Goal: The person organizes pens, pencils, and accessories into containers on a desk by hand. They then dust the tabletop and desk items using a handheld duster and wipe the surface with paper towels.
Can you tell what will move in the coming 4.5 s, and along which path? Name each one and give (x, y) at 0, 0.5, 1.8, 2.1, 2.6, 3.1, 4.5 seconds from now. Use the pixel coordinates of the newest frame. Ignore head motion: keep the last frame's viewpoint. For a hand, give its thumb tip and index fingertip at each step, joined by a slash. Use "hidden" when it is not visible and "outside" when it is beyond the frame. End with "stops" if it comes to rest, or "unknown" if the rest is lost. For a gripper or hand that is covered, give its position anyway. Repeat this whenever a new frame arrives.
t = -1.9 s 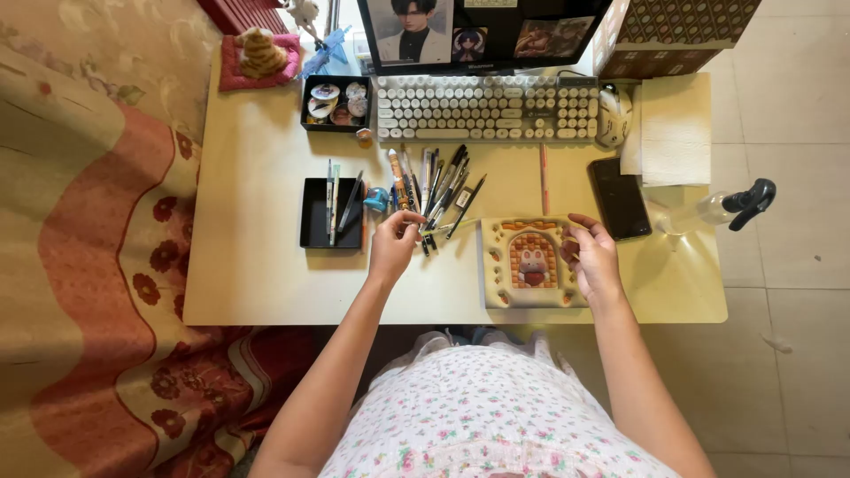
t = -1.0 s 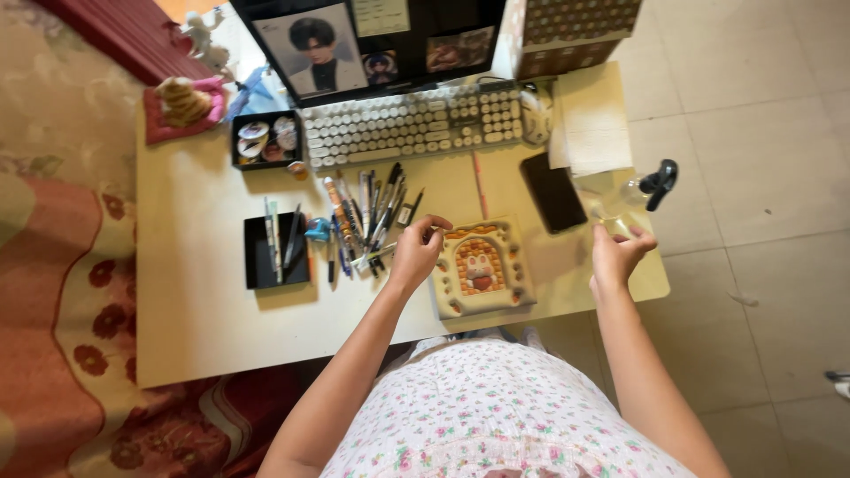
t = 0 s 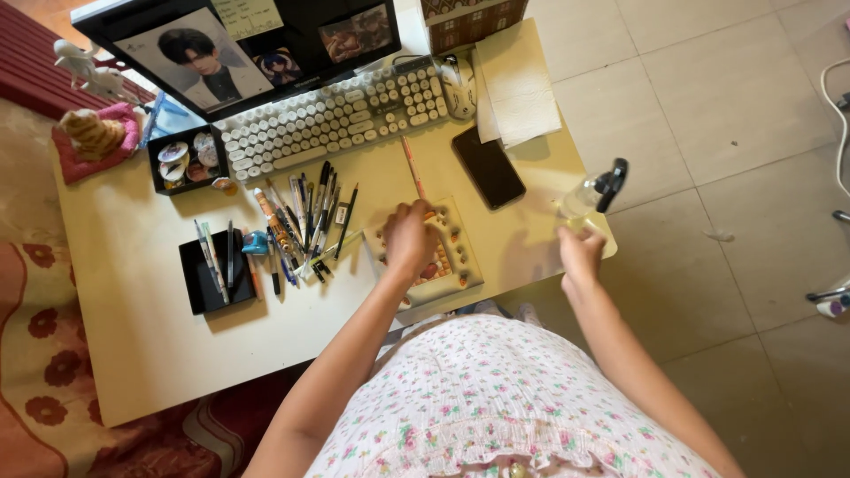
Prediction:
yellow cartoon notebook: (432, 256) (435, 261) (392, 194) (387, 207) (465, 190) (492, 198) (492, 198)
black smartphone: (487, 167) (487, 167) (481, 162) (478, 166) (512, 169) (511, 186) (486, 198)
black and clear gel pen: (230, 255) (230, 255) (230, 255) (230, 255) (230, 255) (230, 255) (227, 284)
left hand: (428, 230)/(428, 210) (403, 274)/(395, 272) (371, 213)/(351, 194) (368, 224)/(351, 207) (450, 198)/(439, 183) (443, 219)/(437, 206) (211, 278)/(228, 275)
right hand: (560, 226)/(577, 224) (473, 255)/(473, 247) (472, 191)/(516, 156) (475, 205)/(507, 163) (498, 207)/(540, 176) (497, 222)/(540, 184) (226, 254)/(226, 250)

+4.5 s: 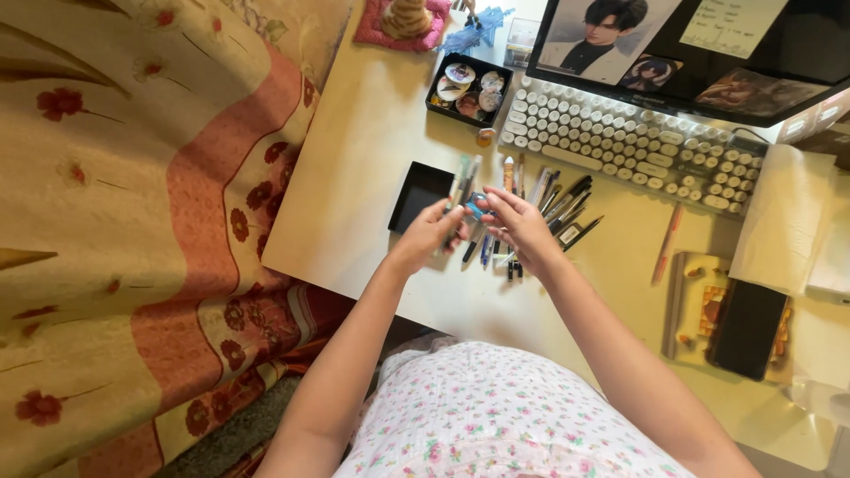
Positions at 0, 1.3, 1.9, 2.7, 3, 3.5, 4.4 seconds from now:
black square pen tray: (420, 199) (420, 199) (420, 199) (420, 199) (420, 199) (420, 199) (442, 202)
pen with mint green cap: (460, 197) (460, 191) (446, 184) (472, 200) stops
white and grey pen: (466, 194) (470, 199) (551, 213) (520, 220) (538, 239) (449, 180) (454, 200)
black and clear gel pen: (457, 219) (474, 209) (558, 226) (575, 248) (568, 257) (594, 226) (431, 177)
left hand: (459, 209)/(468, 214) (465, 214)/(472, 216) (429, 208)/(426, 180) (509, 240)/(515, 235) (518, 255)/(528, 250) (445, 203)/(439, 196) (433, 202)/(420, 177)
right hand: (495, 201)/(486, 193) (485, 189)/(487, 175) (577, 199)/(575, 192) (581, 237)/(571, 228) (560, 227)/(550, 218) (592, 212)/(586, 194) (503, 218)/(502, 201)

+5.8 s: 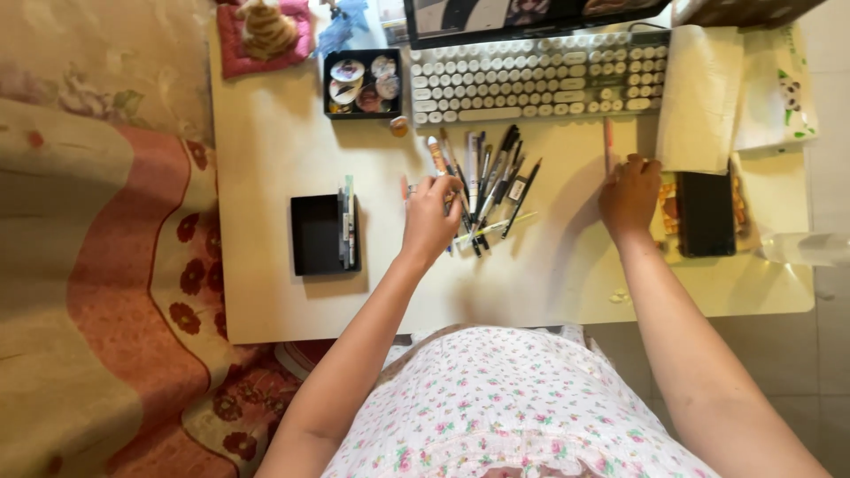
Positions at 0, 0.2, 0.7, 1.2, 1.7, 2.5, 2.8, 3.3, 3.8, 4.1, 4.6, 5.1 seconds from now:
pink pen: (608, 143) (608, 147) (518, 192) (520, 203) (474, 188) (403, 165) (472, 168) (439, 189) (514, 207) (505, 209) (466, 239) (524, 235)
peach orange pen: (404, 193) (404, 193) (404, 193) (404, 193) (396, 192) (400, 162) (468, 165) (439, 181) (446, 206) (451, 221) (459, 248) (520, 233)
pale yellow pen: (495, 227) (495, 227) (531, 222) (525, 197) (388, 201) (407, 173) (474, 174) (440, 185) (515, 212) (506, 214) (465, 215) (524, 246)
translucent white pen: hidden hidden hidden hidden hidden hidden (500, 180) (502, 231) (526, 216) (518, 200) (470, 205) (539, 222)
left hand: (458, 196)/(460, 188) (498, 200)/(501, 191) (520, 205)/(519, 203) (525, 210)/(519, 209) (406, 212)/(391, 214) (414, 182)/(392, 160) (463, 189)/(463, 163) (422, 205)/(430, 188) (514, 229)/(497, 221) (506, 227)/(493, 230) (484, 213)/(484, 217) (539, 236)/(533, 227)
right hand: (616, 176)/(627, 161) (614, 175)/(620, 168) (526, 252)/(528, 238) (565, 227)/(560, 219) (465, 222)/(441, 212) (476, 225)/(479, 214) (490, 209)/(502, 196) (511, 198)/(518, 200) (536, 201)/(534, 196) (520, 202)/(530, 202) (513, 215)/(526, 216) (512, 259)/(528, 212)

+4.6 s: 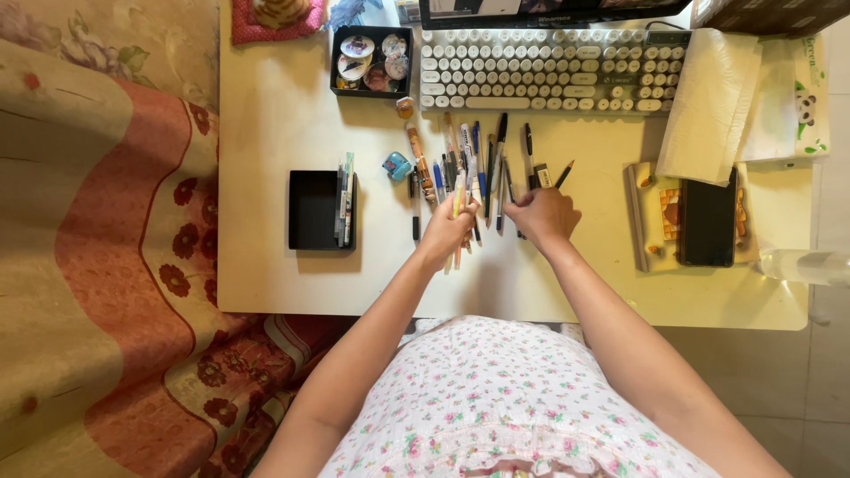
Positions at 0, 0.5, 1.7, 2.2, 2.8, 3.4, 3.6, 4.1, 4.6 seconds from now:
pen with mint green cap: (348, 198) (348, 198) (348, 198) (348, 198) (348, 198) (348, 198) (348, 198) (348, 198) (347, 176)
pink pen: (458, 228) (516, 228) (326, 174) (310, 183) (302, 186) (294, 190) (311, 189) (310, 205) (310, 181)
peach orange pen: (450, 236) (512, 225) (321, 168) (307, 185) (314, 193) (320, 201) (303, 185) (289, 186) (293, 191)
pale yellow pen: (458, 202) (512, 237) (308, 171) hidden hidden (289, 190) (301, 201) (301, 201) (311, 183)
translucent white pen: (464, 193) (531, 215) (320, 161) (300, 189) (289, 198) stops
left hand: (478, 203)/(479, 207) (530, 229)/(525, 220) (336, 177)/(330, 180) (312, 191)/(307, 174) (303, 172)/(298, 140) (319, 203)/(288, 187) (321, 208)/(293, 180) (298, 204)/(286, 189) (343, 211)/(347, 207)
right hand: (508, 209)/(521, 211) (502, 252)/(522, 205) (425, 239)/(426, 213) (360, 229)/(358, 203) (352, 237)/(340, 199) (356, 246)/(337, 211) (360, 250)/(339, 211) (365, 250)/(345, 210) (367, 259)/(353, 224)

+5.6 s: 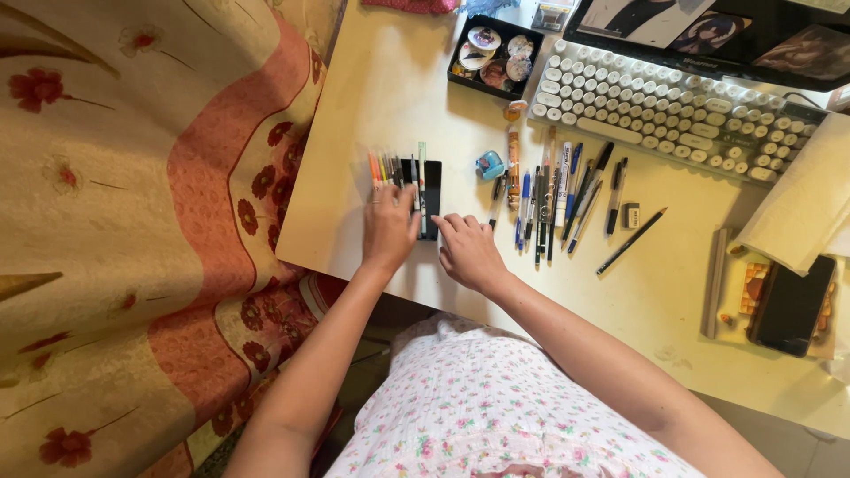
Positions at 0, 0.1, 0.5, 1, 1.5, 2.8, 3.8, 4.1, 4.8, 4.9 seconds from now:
pink pen: (377, 169) (387, 199) stops
peach orange pen: (372, 169) (380, 198) stops
pale yellow pen: (382, 169) (394, 201) stops
clear plastic ruler: hidden hidden hidden hidden hidden (398, 149) (365, 103) (372, 117) (388, 150) hidden
left hand: (414, 216)/(409, 190) (388, 199)/(371, 172) (381, 199)/(371, 172) (458, 196)/(460, 183) (572, 191)/(560, 161) (389, 135)/(388, 112) (348, 70)/(358, 53) (364, 96)/(369, 80) (373, 157)/(381, 139) (368, 154)/(361, 134)
right hand: (445, 250)/(437, 216) (441, 248)/(434, 216) (410, 244)/(422, 201) (477, 233)/(471, 213) (593, 216)/(598, 207) (440, 207)/(443, 183) (410, 153)/(399, 125) (410, 159)/(395, 129) (416, 159)/(405, 123) (425, 162)/(415, 126)

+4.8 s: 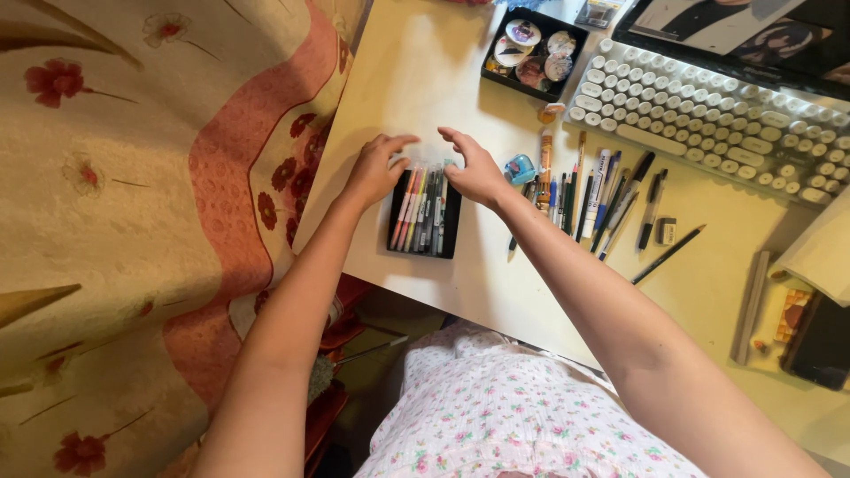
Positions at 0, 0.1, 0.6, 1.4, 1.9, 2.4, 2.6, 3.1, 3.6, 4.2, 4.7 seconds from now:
thick orange patterned pen: (546, 170) (546, 170) (546, 170) (598, 180) (637, 179) (721, 191) (745, 205) stops
bunch of black and blue pens and pencils: (562, 203) (562, 203) (562, 203) (579, 210) (594, 192) (552, 206) (547, 208) (577, 218) (607, 250) (610, 250) (594, 250)
light wooden pencil: (579, 175) (579, 175) (579, 175) (579, 175) (579, 175) (579, 175) (572, 177) (589, 215) (600, 248) (607, 252) (586, 248)
left hand: (404, 161)/(413, 143) (398, 158)/(391, 136) (529, 208)/(534, 188) (569, 236)/(576, 200) (604, 203)/(585, 206) (571, 191)/(578, 199) (565, 192)/(572, 197) (591, 208)/(602, 201) (630, 236)/(632, 250) (629, 250)/(622, 258) (613, 257)/(613, 263)
right hand: (449, 167)/(440, 128) (459, 171)/(451, 132) (579, 241)/(579, 223) (619, 255)/(623, 239) (637, 249)/(640, 231) (588, 215)/(605, 211) (592, 216)/(595, 220) (607, 251)/(596, 240) (658, 237)/(659, 228) (634, 224)/(616, 238) (632, 221)/(626, 205)

